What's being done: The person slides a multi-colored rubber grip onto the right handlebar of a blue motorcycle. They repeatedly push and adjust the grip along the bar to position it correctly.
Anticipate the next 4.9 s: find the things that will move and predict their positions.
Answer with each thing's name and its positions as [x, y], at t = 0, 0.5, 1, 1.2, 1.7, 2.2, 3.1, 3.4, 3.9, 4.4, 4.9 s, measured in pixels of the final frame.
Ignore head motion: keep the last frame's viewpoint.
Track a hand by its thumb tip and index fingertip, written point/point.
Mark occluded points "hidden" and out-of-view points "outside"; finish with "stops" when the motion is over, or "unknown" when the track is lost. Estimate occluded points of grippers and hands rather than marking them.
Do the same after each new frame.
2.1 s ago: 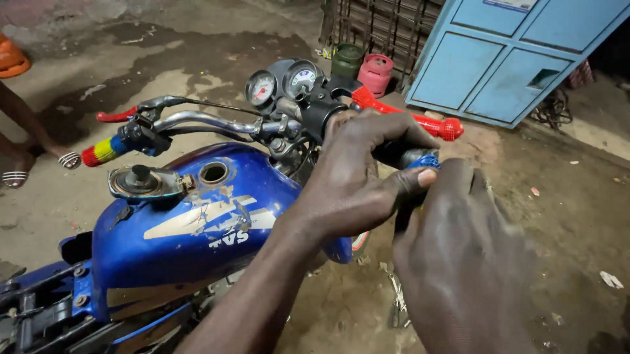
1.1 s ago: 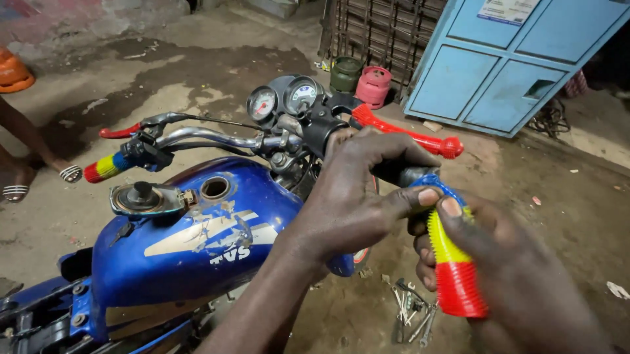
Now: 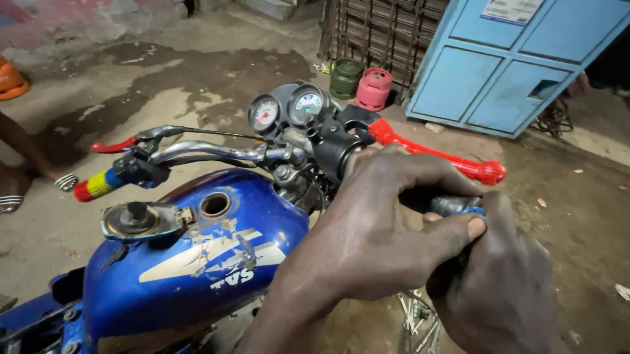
blue, yellow and red spiky rubber grip: [471, 211] [506, 274] [524, 307] [515, 316] [513, 312] [515, 310] [496, 315] [494, 312] [505, 297] [517, 291] [511, 300]
left hand: [471, 221]/[492, 191] [498, 221]/[480, 218] [505, 223]/[499, 216] [511, 223]/[489, 224] [504, 221]/[486, 220] [503, 225]/[489, 215] [507, 227]/[491, 214] [504, 224]/[495, 211] [499, 225]/[481, 217] [495, 218]/[478, 219] [519, 215]/[487, 221]
right hand: [431, 234]/[460, 214] [458, 270]/[441, 249] [499, 231]/[435, 256] [482, 251]/[450, 252] [486, 239]/[449, 249] [495, 224]/[518, 297] [488, 249]/[476, 227] [482, 239]/[474, 230] [488, 207]/[486, 207] [495, 228]/[460, 251] [467, 240]/[457, 211]

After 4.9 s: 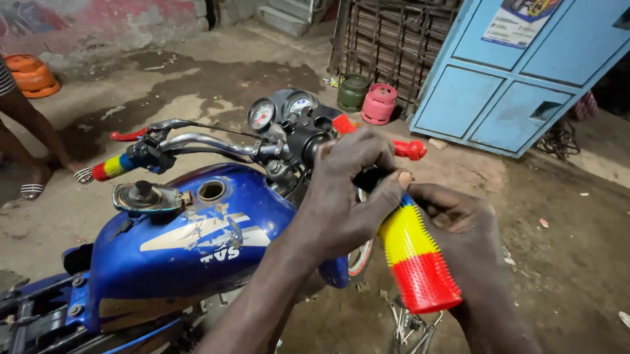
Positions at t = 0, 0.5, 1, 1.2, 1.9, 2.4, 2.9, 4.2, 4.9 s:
blue, yellow and red spiky rubber grip: [413, 250] [423, 246] [427, 239] [429, 244] [418, 255] [415, 251] [406, 244] [392, 187] [373, 280]
left hand: [406, 176]/[387, 181] [401, 177]/[385, 178] [401, 178]/[380, 179] [404, 175]/[384, 183] [401, 175]/[381, 187] [406, 175]/[386, 187] [390, 198]/[393, 177] [338, 176]/[387, 165] [381, 207]/[381, 188]
right hand: [394, 210]/[391, 188] [387, 216]/[383, 209] [414, 213]/[387, 220] [428, 209]/[388, 229] [405, 210]/[375, 232] [391, 254]/[382, 249] [382, 209]/[380, 223] [374, 183]/[389, 183] [378, 165]/[381, 227]

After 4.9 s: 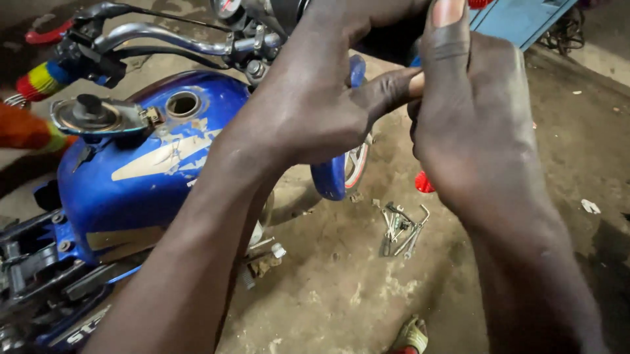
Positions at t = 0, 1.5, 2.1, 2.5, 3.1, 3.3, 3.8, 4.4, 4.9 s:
blue, yellow and red spiky rubber grip: [424, 181] [474, 130] [473, 135] [473, 137] [462, 123] [454, 124] [461, 103] [466, 136] [456, 135]
left hand: [443, 73]/[449, 37] [382, 74]/[366, 81] [434, 57]/[412, 40] [445, 56]/[432, 27] [464, 49]/[472, 18] [470, 40]/[479, 10] [465, 42]/[475, 6] [457, 44]/[469, 8] [459, 43]/[470, 9]
right hand: outside/[439, 106] [475, 59]/[414, 103] [469, 49]/[405, 67] [474, 43]/[424, 64] [465, 76]/[451, 100] [405, 156]/[485, 70] [430, 118]/[484, 32] [450, 74]/[461, 26] [458, 88]/[449, 66]

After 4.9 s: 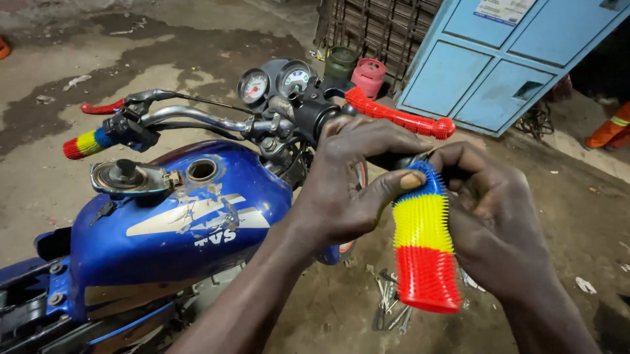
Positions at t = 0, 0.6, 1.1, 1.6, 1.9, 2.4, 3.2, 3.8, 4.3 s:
blue, yellow and red spiky rubber grip: [424, 234] [462, 221] [465, 220] [470, 209] [456, 222] [460, 218] [429, 286] [415, 196] [411, 175]
left hand: [420, 176]/[428, 152] [423, 170]/[425, 156] [419, 169]/[415, 156] [414, 168]/[414, 156] [402, 177]/[426, 149] [420, 187]/[430, 159] [384, 206]/[431, 157] [368, 212]/[397, 144] [358, 207]/[378, 137]
right hand: [426, 198]/[418, 183] [438, 165]/[471, 152] [438, 155]/[470, 151] [441, 161]/[463, 152] [428, 172]/[450, 178] [443, 155]/[441, 153] [416, 287]/[427, 247] [388, 197]/[419, 169] [390, 169]/[429, 162]

